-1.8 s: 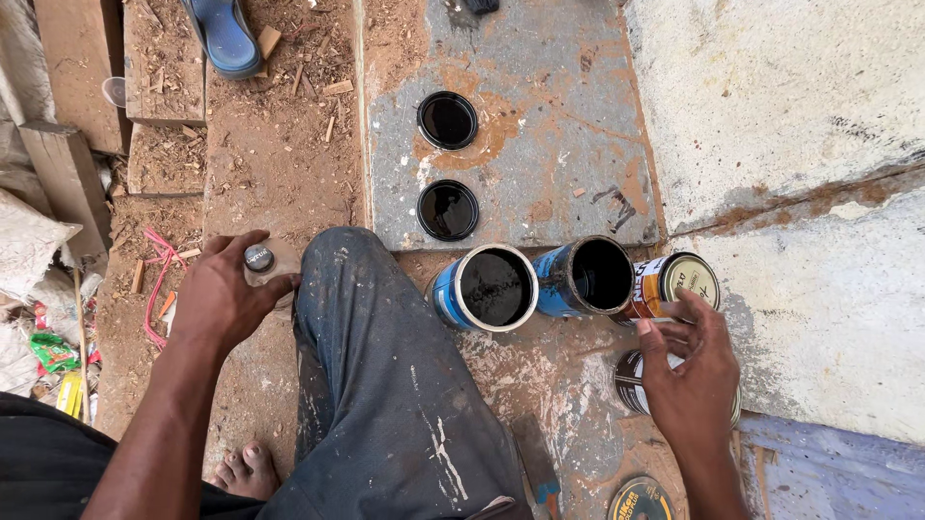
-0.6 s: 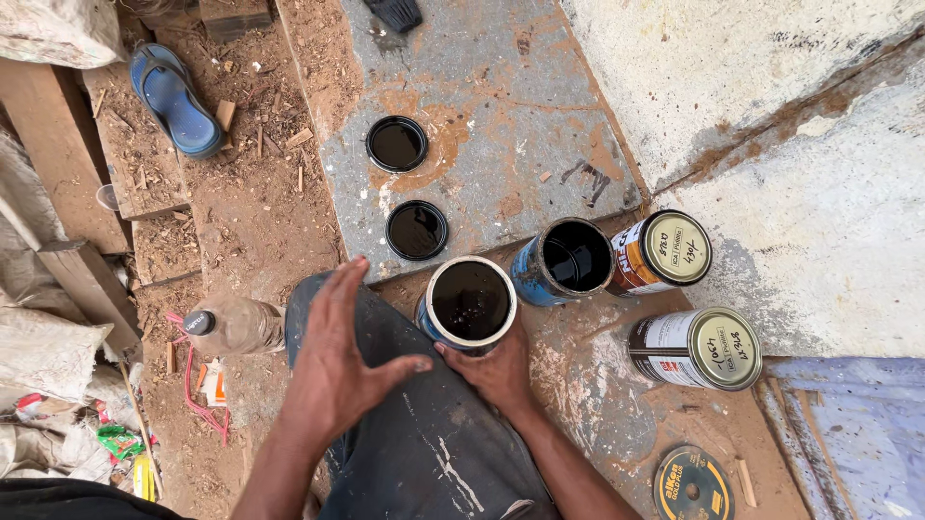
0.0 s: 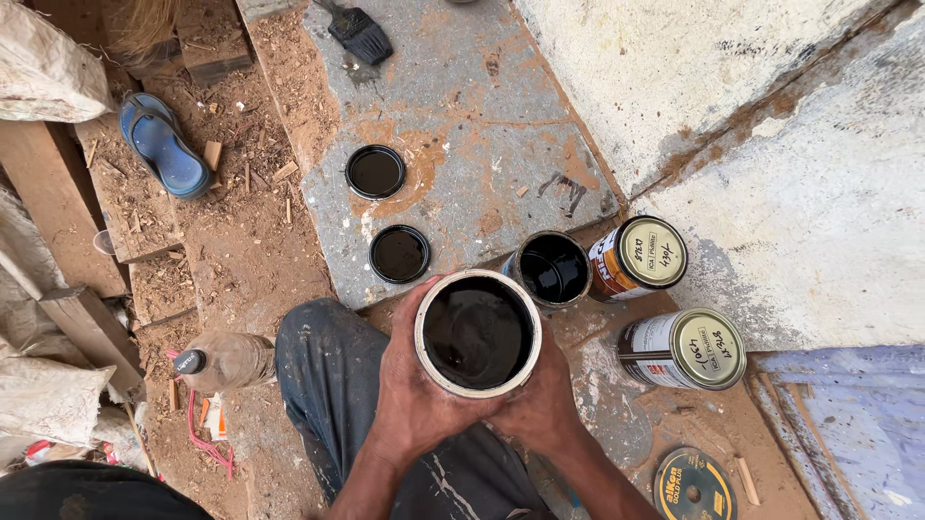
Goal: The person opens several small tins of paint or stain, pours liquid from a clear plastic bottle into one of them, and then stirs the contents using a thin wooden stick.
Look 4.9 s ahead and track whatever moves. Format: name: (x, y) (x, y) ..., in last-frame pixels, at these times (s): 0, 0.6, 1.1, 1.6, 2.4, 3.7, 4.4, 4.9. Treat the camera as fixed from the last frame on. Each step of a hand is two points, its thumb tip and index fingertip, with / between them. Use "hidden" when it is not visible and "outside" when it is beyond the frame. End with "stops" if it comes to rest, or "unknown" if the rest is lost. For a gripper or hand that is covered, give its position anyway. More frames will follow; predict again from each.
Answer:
blue paint tin with white rim: (477, 334) (453, 333) (458, 338) (478, 332) (480, 323) (485, 315) (492, 325) (448, 318)
blue paint tin with dark rim: (549, 270) (549, 270) (546, 284) (534, 326) (522, 331) (580, 307) (580, 310) (546, 300)
left hand: (508, 387)/(432, 276) (487, 380)/(416, 283) (487, 385)/(425, 288) (500, 378)/(445, 280) (503, 378)/(444, 276) (495, 367)/(466, 276) (491, 373)/(473, 280) (236, 363)/(211, 314)
right hand: (457, 385)/(503, 302) (526, 343)/(592, 291) (513, 317)/(564, 274) (517, 391)/(573, 328) (550, 395)/(580, 349) (549, 361)/(604, 323) (549, 358)/(600, 328) (564, 370)/(578, 364)

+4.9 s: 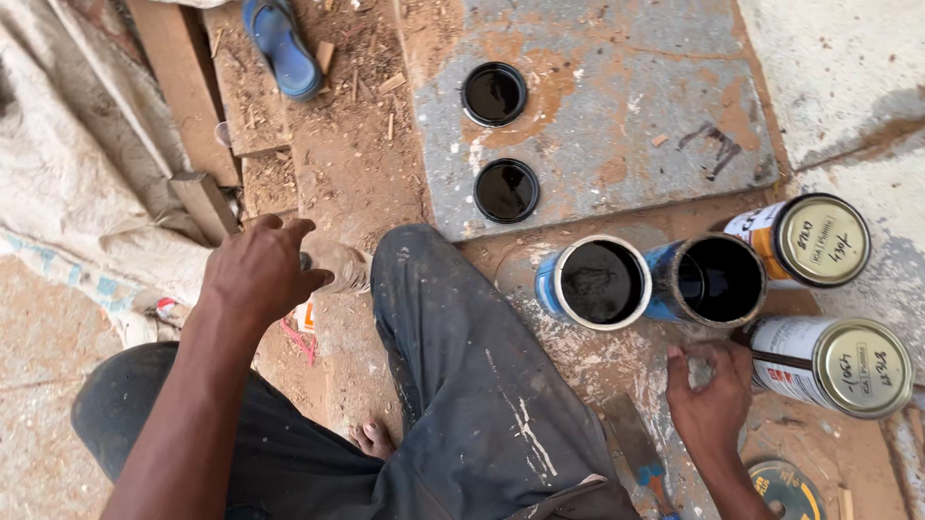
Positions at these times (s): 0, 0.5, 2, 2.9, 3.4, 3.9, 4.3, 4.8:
clear plastic bottle: (335, 269) (269, 307) (619, 390) (616, 381) (641, 380) (680, 378) stops
black bottle cap: (303, 261) (229, 303) (575, 298) (552, 282) hidden hidden hidden hidden
left hand: (342, 276)/(324, 224) (251, 329)/(234, 295) (549, 321)/(586, 296) (564, 300)/(582, 276) (491, 187)/(474, 252) (468, 198)/(447, 248) (471, 204)/(452, 243) (474, 213)/(458, 241)
right hand: (674, 353)/(692, 350) (380, 424)/(392, 342) (576, 415)/(621, 339) (572, 398)/(613, 328) (594, 397)/(647, 335) (643, 410)/(694, 338) (641, 404)/(698, 332) (639, 403)/(699, 331)

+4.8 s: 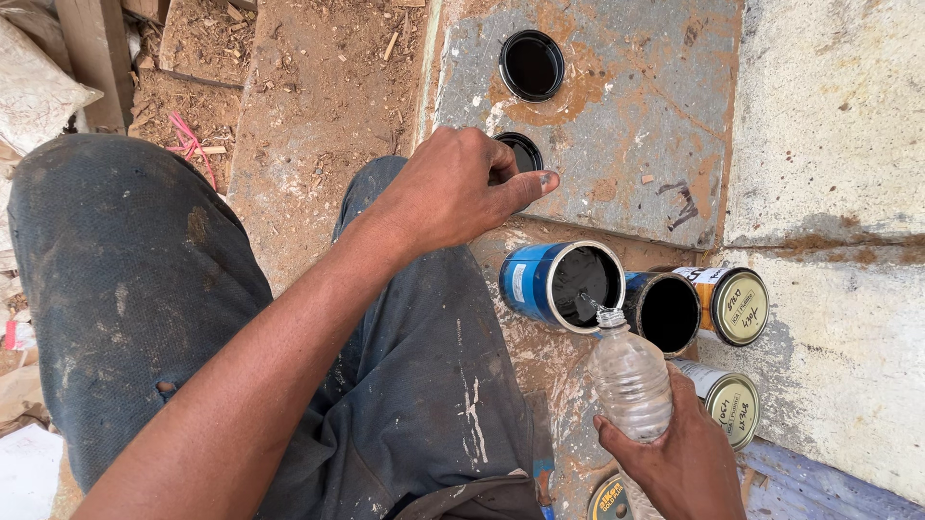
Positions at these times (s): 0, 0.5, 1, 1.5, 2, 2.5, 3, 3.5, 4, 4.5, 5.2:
clear plastic bottle: (632, 399) (633, 399) (630, 397) (632, 398) (627, 414) (628, 434) (640, 434) (651, 439) (640, 440) (644, 444) (648, 450)
black bottle cap: hidden hidden hidden hidden (654, 331) (672, 382) (731, 407) (740, 405) (701, 397) (723, 415) (766, 434)
left hand: (549, 184)/(504, 205) (546, 197)/(507, 203) (545, 205)/(503, 206) (544, 216)/(505, 206) (686, 363)/(678, 319) (729, 425)/(732, 376) (764, 465)/(842, 408) (788, 460)/(801, 405) (765, 466)/(773, 386) (753, 464)/(810, 408) (801, 475)/(895, 428)
right hand: (598, 417)/(661, 367) (600, 417)/(658, 366) (596, 414)/(656, 370) (595, 410)/(656, 359) (590, 436)/(650, 375) (588, 451)/(641, 396) (599, 466)/(646, 400) (606, 467)/(658, 394) (595, 469)/(659, 388) (596, 470)/(656, 392) (614, 488)/(643, 411)

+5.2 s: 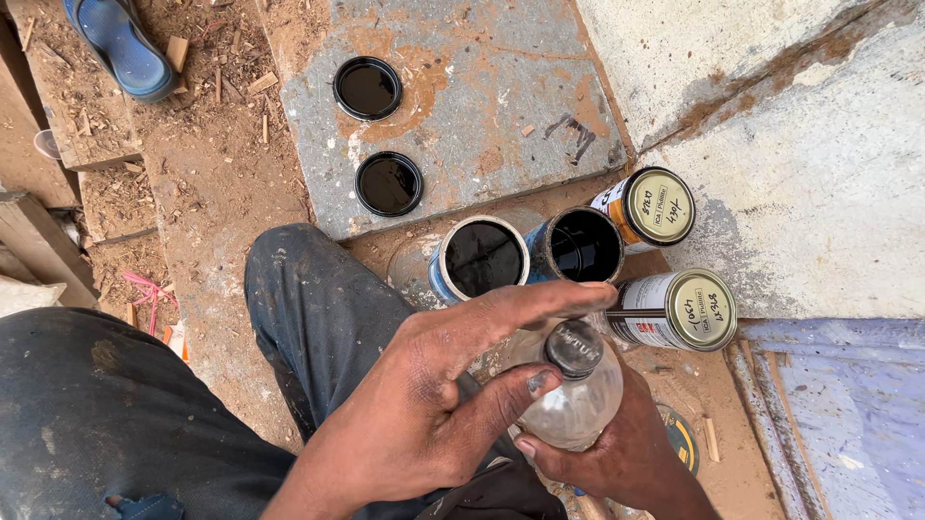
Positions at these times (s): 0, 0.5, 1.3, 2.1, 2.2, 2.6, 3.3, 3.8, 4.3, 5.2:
clear plastic bottle: (567, 393) (576, 405) (617, 386) (719, 399) (719, 399) hidden hidden hidden hidden hidden
black bottle cap: (574, 348) (602, 353) (686, 367) (827, 428) (827, 428) hidden hidden hidden hidden hidden
left hand: (551, 386)/(590, 310) (577, 383)/(587, 333) (587, 412)/(584, 244) (388, 263)/(374, 224) (360, 258)/(350, 228) (345, 256)/(337, 275) outside (304, 434)/(300, 432) outside outside
right hand: (535, 447)/(548, 360) (537, 453)/(556, 358) (588, 440)/(612, 356) (636, 441)/(662, 427) (603, 452)/(613, 441) (525, 343)/(531, 349) (287, 408)/(291, 405) (337, 325)/(337, 326) (283, 328)/(282, 321) (62, 407)/(12, 398)

